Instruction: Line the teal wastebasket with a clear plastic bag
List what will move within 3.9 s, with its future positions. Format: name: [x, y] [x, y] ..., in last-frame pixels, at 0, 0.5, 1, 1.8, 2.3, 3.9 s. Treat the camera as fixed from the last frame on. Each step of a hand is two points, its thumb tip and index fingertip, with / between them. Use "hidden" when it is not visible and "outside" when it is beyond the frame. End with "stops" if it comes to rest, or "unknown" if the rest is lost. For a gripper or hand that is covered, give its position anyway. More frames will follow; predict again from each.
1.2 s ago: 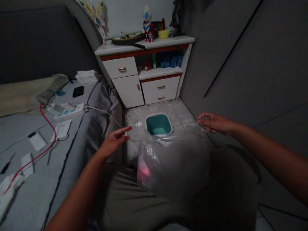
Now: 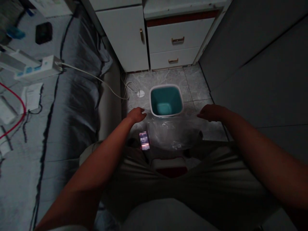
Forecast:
clear plastic bag: [172, 132] [169, 132] [167, 132] [166, 132] [167, 130] [167, 126]
white wastebasket rim ring: [167, 101] [167, 101] [166, 101] [165, 97] [165, 77] hidden
left hand: [146, 115]/[143, 111] [147, 112]/[145, 107] [145, 109]/[146, 105] [143, 107]/[146, 105] [143, 107]/[146, 106] [148, 71]/[143, 87]

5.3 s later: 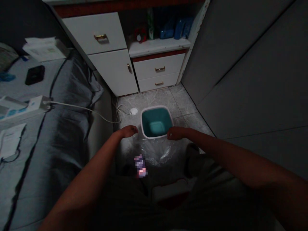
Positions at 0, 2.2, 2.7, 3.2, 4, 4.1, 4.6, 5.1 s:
clear plastic bag: [158, 149] [162, 157] [164, 110] [165, 136] [162, 127] [161, 124] [160, 125] [161, 132]
white wastebasket rim ring: [157, 121] [152, 93] stops
left hand: [137, 132]/[138, 134] [131, 152]/[131, 152] unknown

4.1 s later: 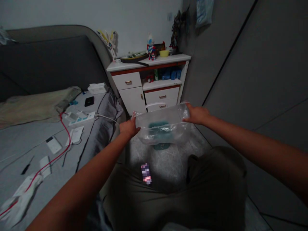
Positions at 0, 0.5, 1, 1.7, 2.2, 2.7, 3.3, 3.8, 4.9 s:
clear plastic bag: [162, 125] [161, 127] [162, 131] [162, 133] [159, 132] [160, 133] stops
left hand: [141, 128]/[134, 112] [140, 136]/[137, 122] [146, 129]/[142, 119] [144, 129]/[142, 119] [146, 129]/[148, 127] [140, 130]/[139, 129] [150, 140]/[151, 139] [149, 142]/[151, 142] [149, 131]/[149, 129]
right hand: [182, 121]/[186, 102] [182, 130]/[185, 112] [175, 134]/[174, 130] [159, 139]/[156, 130] unknown

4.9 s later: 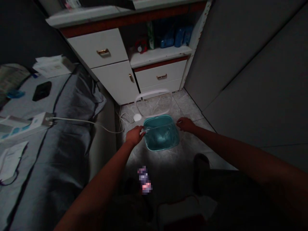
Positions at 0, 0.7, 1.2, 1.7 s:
white wastebasket rim ring: [154, 103] [154, 103] [154, 103] [160, 123]
left hand: [145, 132]/[144, 128] [142, 122]/[142, 124] stops
right hand: [176, 124]/[177, 124] [171, 116]/[172, 117] [174, 115]/[174, 116] [174, 114]/[172, 116]

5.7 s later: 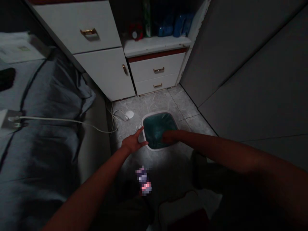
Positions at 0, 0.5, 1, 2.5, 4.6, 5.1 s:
white wastebasket rim ring: [160, 130] [165, 133] [165, 133] [161, 130] [154, 98] [154, 98]
left hand: [148, 142]/[143, 128] [152, 150]/[149, 152] [149, 128]/[144, 108] [143, 167]/[144, 168] [140, 138]/[140, 136] [135, 135]/[136, 135]
right hand: [162, 141]/[165, 141] [184, 150]/[187, 149] [191, 119]/[190, 104] [179, 148]/[173, 153] [186, 131]/[178, 131] [180, 132]/[175, 128]

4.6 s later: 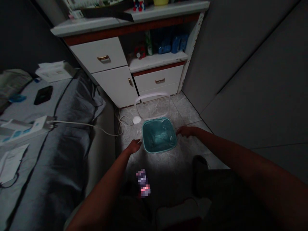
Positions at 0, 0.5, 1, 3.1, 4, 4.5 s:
clear plastic bag: [159, 135] [159, 135] [159, 140] [162, 162] [163, 163] [162, 157]
left hand: [141, 142]/[141, 140] [136, 139]/[137, 139] [133, 137]/[136, 137] [121, 145]/[121, 138] [138, 166]/[137, 162] [135, 143]/[135, 140]
right hand: [183, 137]/[176, 136] [178, 137]/[174, 134] [179, 131]/[175, 130] [200, 128]/[202, 124] [191, 148]/[188, 145] [184, 136]/[184, 133]

